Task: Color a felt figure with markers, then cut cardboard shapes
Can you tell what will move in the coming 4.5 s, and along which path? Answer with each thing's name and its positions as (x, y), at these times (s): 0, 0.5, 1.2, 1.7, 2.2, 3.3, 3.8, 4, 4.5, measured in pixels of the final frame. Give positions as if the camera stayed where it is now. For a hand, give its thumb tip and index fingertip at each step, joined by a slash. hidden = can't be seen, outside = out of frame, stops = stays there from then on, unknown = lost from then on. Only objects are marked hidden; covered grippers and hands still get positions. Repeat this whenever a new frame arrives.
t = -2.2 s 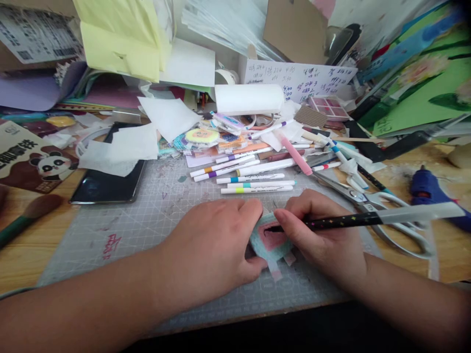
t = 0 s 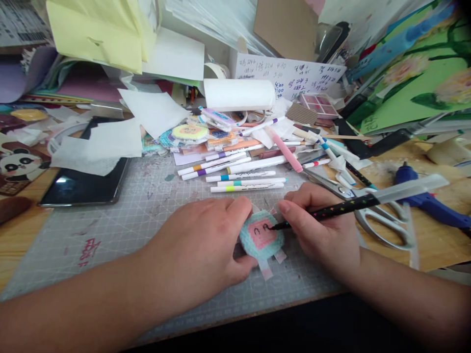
teal and pink felt figure: (262, 235) (262, 235) (261, 235) (261, 236) (261, 235) (282, 260) stops
black marker with white end: (357, 203) (359, 209) (361, 226) (361, 228) (361, 218) hidden (397, 240) (386, 249) (240, 150)
small black marker cap: hidden hidden hidden hidden hidden (254, 204) (262, 221) (251, 231) hidden
left hand: (250, 252)/(246, 227) (252, 253)/(247, 227) (250, 255)/(245, 228) (248, 253)/(246, 225) (252, 256)/(247, 227) (251, 211)/(271, 199) (261, 228)/(263, 222) (276, 237)/(264, 240) (205, 151)/(202, 133)
right hand: (281, 204)/(300, 227) (305, 192)/(322, 219) (275, 219)/(296, 243) (274, 221)/(295, 244) (280, 214)/(303, 240) unknown

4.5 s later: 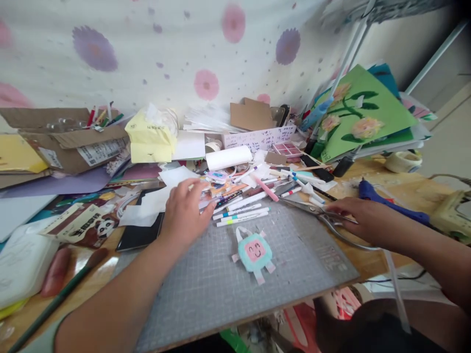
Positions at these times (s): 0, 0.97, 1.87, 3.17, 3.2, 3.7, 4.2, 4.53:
teal and pink felt figure: (254, 251) (254, 239) (257, 240) (260, 242) (260, 242) (259, 243) (260, 241) (257, 237)
large silver scissors: (324, 215) hidden (331, 265) (335, 267) (335, 267) (333, 268) (342, 257) (339, 262)
left hand: (211, 201)/(209, 191) (244, 257)/(248, 226) (251, 258)/(251, 228) (252, 264)/(253, 228) (252, 264)/(254, 228) (254, 266)/(255, 228) (253, 263)/(253, 227) (251, 259)/(250, 222)

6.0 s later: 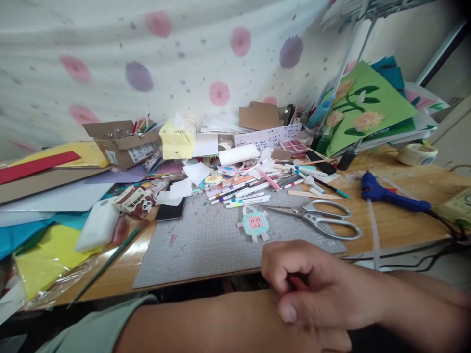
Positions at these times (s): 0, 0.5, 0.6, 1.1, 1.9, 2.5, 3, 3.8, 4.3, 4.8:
right hand: (273, 322)/(290, 313) (269, 323)/(279, 313) (268, 319)/(278, 315) (277, 312)/(293, 309) (285, 216)/(281, 219) (282, 216)/(278, 220) (274, 225)/(267, 228) (269, 220)/(273, 219) (295, 236)/(302, 236) (302, 242)/(289, 238)

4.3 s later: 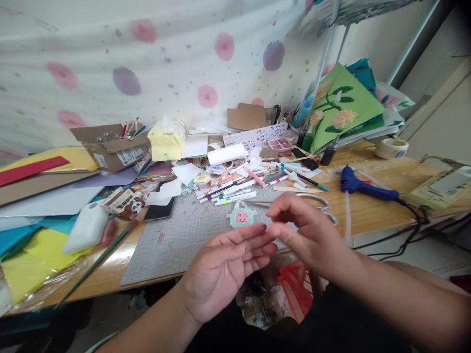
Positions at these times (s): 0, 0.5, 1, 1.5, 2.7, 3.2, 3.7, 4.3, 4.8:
teal and pink felt figure: (241, 217) (241, 217) (241, 217) (241, 217) (176, 206) (163, 196) stops
left hand: (250, 245)/(265, 229) (249, 244)/(271, 267) (259, 248)/(253, 285) (224, 230)/(230, 215) (166, 215)/(169, 195) (151, 201)/(157, 185) (161, 190)/(162, 184) (235, 219)/(228, 231) (228, 213)/(232, 224)
right hand: (264, 224)/(272, 224) (270, 229)/(258, 226) (241, 227)/(253, 242) (280, 210)/(279, 204) unknown

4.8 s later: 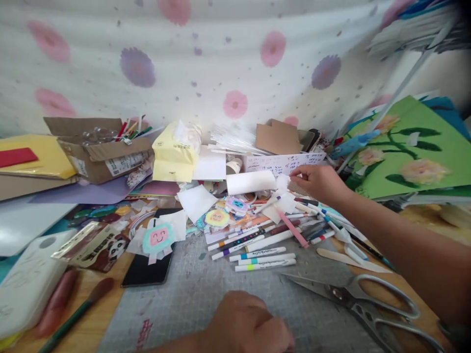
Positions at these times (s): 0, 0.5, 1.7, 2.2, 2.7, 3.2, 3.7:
white paper roll: (251, 182) (249, 182) (301, 297) (263, 183) (250, 189) stops
brown cardboard sheet: (278, 138) (278, 138) (278, 138) (278, 138) (274, 139) (276, 117) (282, 247)
right hand: (291, 179)/(288, 181) (256, 186)/(251, 175) (323, 323)/(276, 283) (265, 203)/(257, 182) (259, 146)/(259, 138) (272, 118)/(271, 106) (327, 352)/(291, 328)

